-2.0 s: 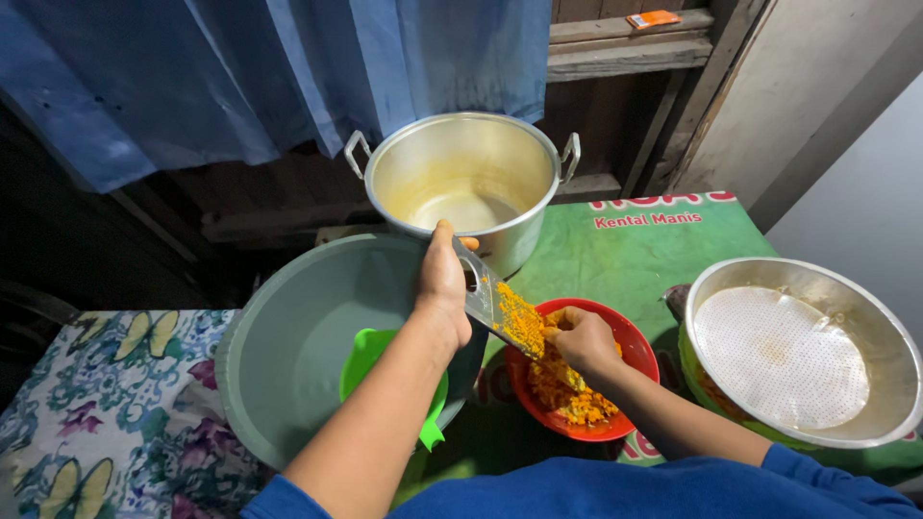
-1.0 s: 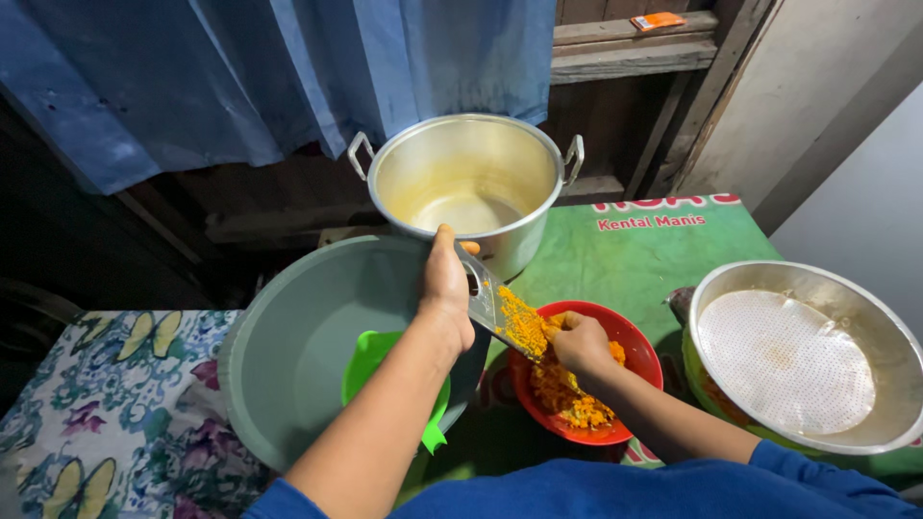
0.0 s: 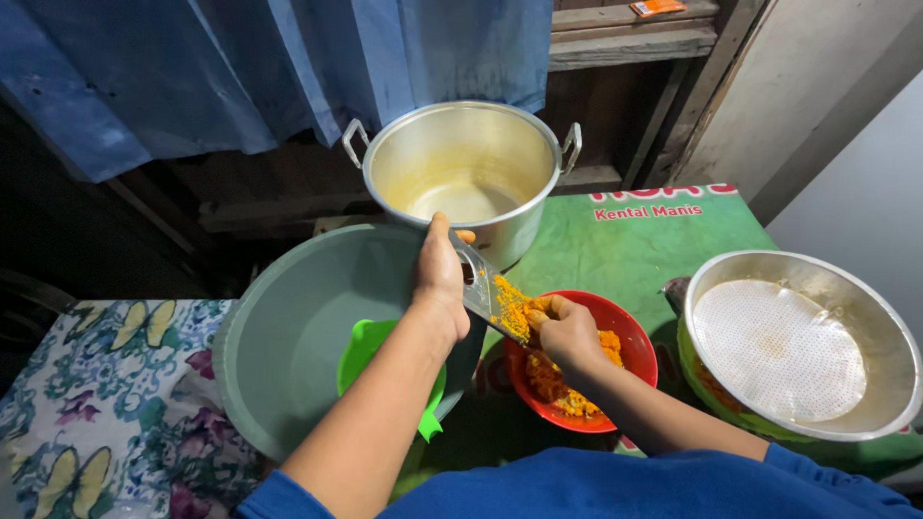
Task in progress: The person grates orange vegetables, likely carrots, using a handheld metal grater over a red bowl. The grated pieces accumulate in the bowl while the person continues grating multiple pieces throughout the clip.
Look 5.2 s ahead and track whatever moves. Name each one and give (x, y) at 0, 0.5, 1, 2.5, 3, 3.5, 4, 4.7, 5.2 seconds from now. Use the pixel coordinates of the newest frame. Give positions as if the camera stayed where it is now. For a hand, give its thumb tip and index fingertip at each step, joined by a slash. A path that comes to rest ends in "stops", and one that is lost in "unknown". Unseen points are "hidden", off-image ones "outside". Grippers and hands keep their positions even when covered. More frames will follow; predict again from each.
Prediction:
flat metal grater: (502, 303) (507, 303) (502, 301) (507, 302) (499, 296) (501, 298) (502, 298) (516, 313) (515, 317)
left hand: (437, 217)/(471, 237) (438, 216)/(471, 237) (438, 216)/(473, 238) (439, 212)/(473, 234) (441, 209)/(474, 233) (443, 209)/(477, 234) (443, 210)/(475, 233) (441, 210)/(476, 235) (470, 230)/(479, 236)
right hand: (533, 313)/(527, 313) (555, 329)/(547, 320) (536, 306)/(533, 307) (545, 315)/(539, 312) (546, 324)/(532, 275) (541, 350)/(532, 284) (557, 342)/(546, 289) (573, 363)/(561, 348) (588, 347)/(606, 334)

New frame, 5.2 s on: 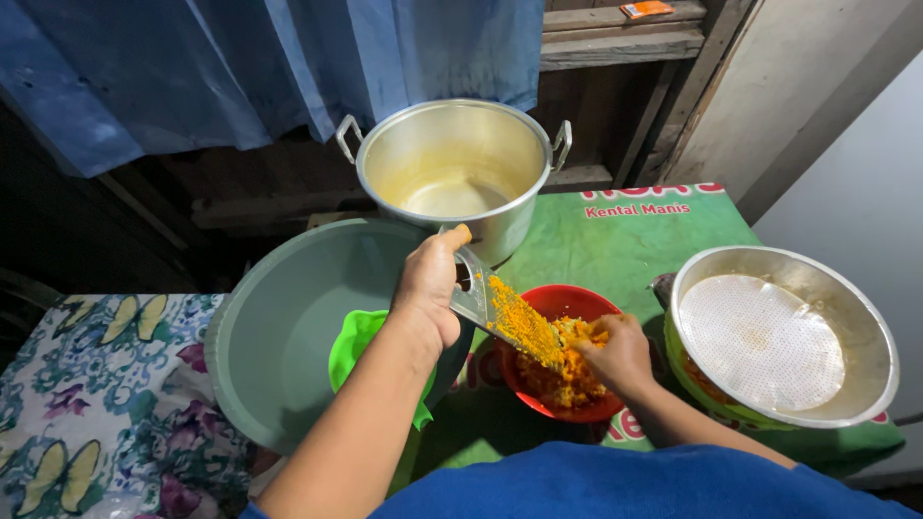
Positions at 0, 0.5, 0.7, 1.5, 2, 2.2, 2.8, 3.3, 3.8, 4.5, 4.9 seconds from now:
flat metal grater: (508, 314) (509, 311) (512, 312) (517, 307) (507, 313) (494, 312) (486, 304) stops
round perforated metal strainer pan: (783, 334) (787, 330) (792, 330) (614, 144) (520, 147) (488, 148) (463, 162) (461, 148) (454, 167) (465, 197) (467, 187)
left hand: (463, 228)/(473, 234) (467, 226)/(475, 230) (470, 226)/(479, 230) (468, 225)/(475, 234) (451, 226)/(458, 236) (434, 231)/(446, 243) (402, 205)/(414, 232) (436, 172)/(424, 180) (430, 186)/(419, 193) (450, 198)/(441, 213) (462, 177)/(457, 192)
right hand: (579, 344)/(596, 331) (728, 330)/(683, 343) (719, 338)/(686, 349) (621, 186)/(615, 232) (531, 156)/(524, 194) (499, 152)/(500, 178) (470, 164)/(473, 183) (472, 157)/(475, 178) (484, 151)/(494, 194) (495, 147)/(499, 187) (496, 155)/(502, 186)

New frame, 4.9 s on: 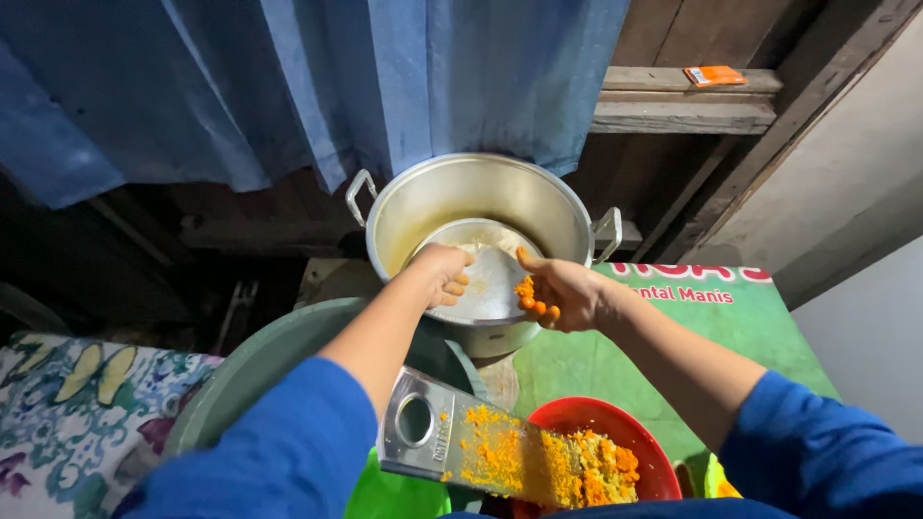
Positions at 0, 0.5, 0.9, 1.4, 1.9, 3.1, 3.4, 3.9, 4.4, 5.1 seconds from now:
flat metal grater: (482, 444) (482, 444) (482, 454) (499, 462) (499, 479) (491, 473) (489, 469) (490, 466) (488, 462) (505, 442)
small carrot piece: hidden hidden hidden hidden hidden (600, 375) (599, 370) (596, 362) (594, 352) (555, 444)
left hand: (475, 258)/(468, 268) (469, 322)/(467, 313) (431, 371)/(400, 346) (466, 374)/(465, 367) (440, 374)/(454, 386) (415, 373)/(433, 393) (418, 366)/(436, 389) (424, 366)/(442, 385) (425, 366)/(445, 384) (439, 327)/(473, 361)
right hand: (518, 252)/(521, 292) (559, 387)/(553, 400) (595, 461)/(587, 460) (719, 485)/(713, 465) (713, 486)/(709, 468) (612, 386)/(609, 366) (600, 380)/(587, 362) (587, 383)/(592, 375) (582, 364)/(580, 350) (553, 443)/(547, 432)

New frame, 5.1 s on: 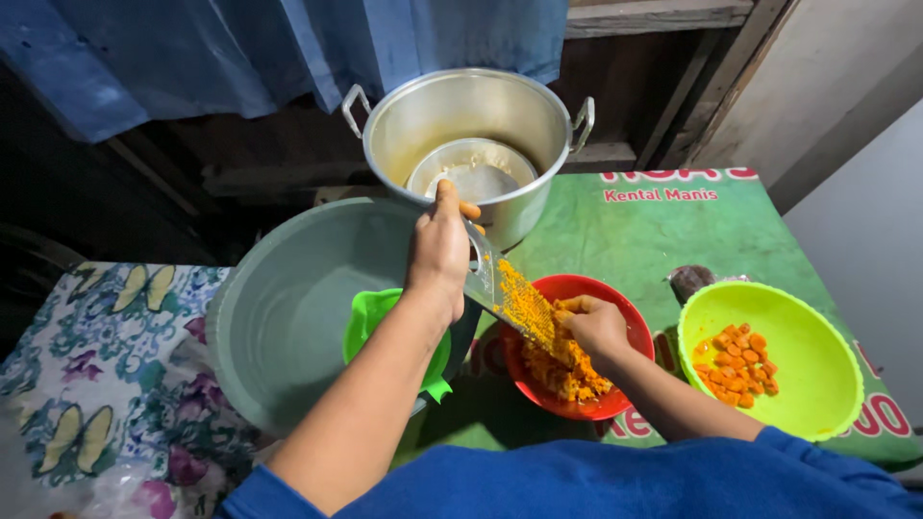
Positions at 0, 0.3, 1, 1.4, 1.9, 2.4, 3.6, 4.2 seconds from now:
flat metal grater: (511, 296) (515, 294) (516, 300) (521, 300) (517, 296) (510, 294) (546, 303) (555, 310)
small carrot piece: (560, 314) (540, 295) (540, 299) (557, 319) (555, 319) (536, 298) (559, 309) (564, 323)
left hand: (441, 184)/(475, 218) (450, 185)/(482, 213) (456, 183)/(483, 203) (457, 181)/(484, 206) (456, 180)/(484, 204) (452, 181)/(482, 207) (489, 177)/(511, 201) (490, 183)/(511, 206)
right hand: (557, 313)/(552, 306) (548, 299)/(543, 295) (541, 299)/(538, 293) (556, 314)/(553, 308) (553, 315)/(551, 310) (542, 302)/(539, 297) (561, 311)/(555, 305) (566, 328)/(558, 318)

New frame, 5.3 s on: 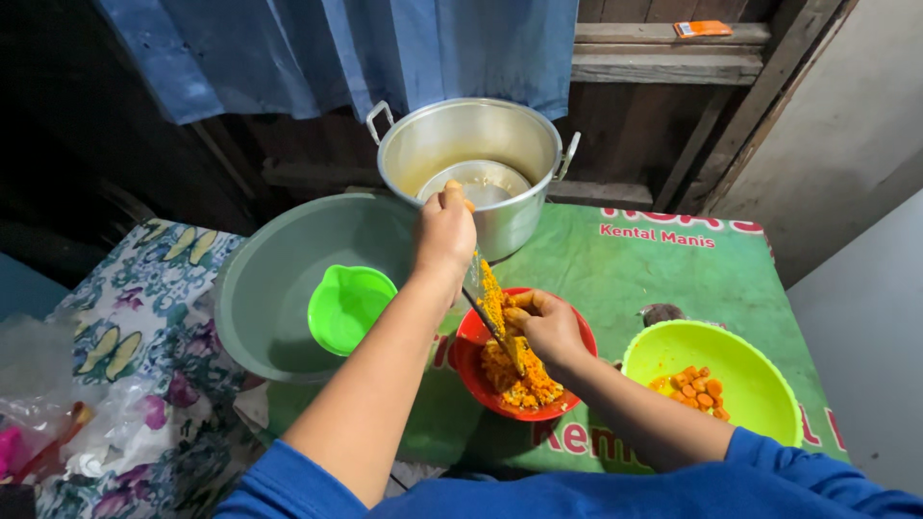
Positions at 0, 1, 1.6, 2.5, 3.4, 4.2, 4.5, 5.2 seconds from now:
flat metal grater: (490, 306) (492, 298) (491, 299) (480, 294) (476, 294) (476, 285) (481, 286) (483, 291)
left hand: (452, 181)/(469, 200) (450, 175)/(470, 196) (443, 176)/(465, 198) (427, 176)/(450, 199) (420, 177)/(439, 198) (450, 174)/(470, 197) (444, 179)/(466, 200) (434, 179)/(458, 199)
right hand: (512, 314)/(508, 309) (520, 333)/(514, 326) (530, 316)/(524, 311) (508, 318)/(506, 312) (505, 316)/(501, 308) (510, 318)/(508, 312) (515, 319)/(512, 311) (507, 311)/(504, 303)

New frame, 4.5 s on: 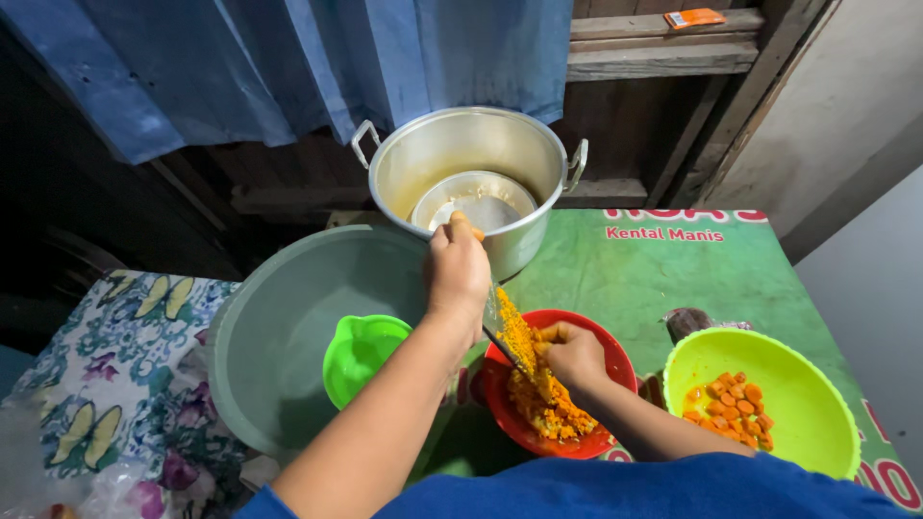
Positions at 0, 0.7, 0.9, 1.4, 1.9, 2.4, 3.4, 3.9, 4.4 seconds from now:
flat metal grater: (512, 329) (513, 333) (517, 336) (520, 339) (524, 336) (520, 336) (500, 324) (483, 342) (473, 339)
left hand: (456, 214)/(480, 234) (445, 217)/(472, 234) (448, 216)/(474, 233) (453, 212)/(475, 227) (462, 211)/(476, 222) (459, 213)/(476, 225) (439, 206)/(467, 231) (447, 227)/(468, 248) (431, 227)/(459, 239)

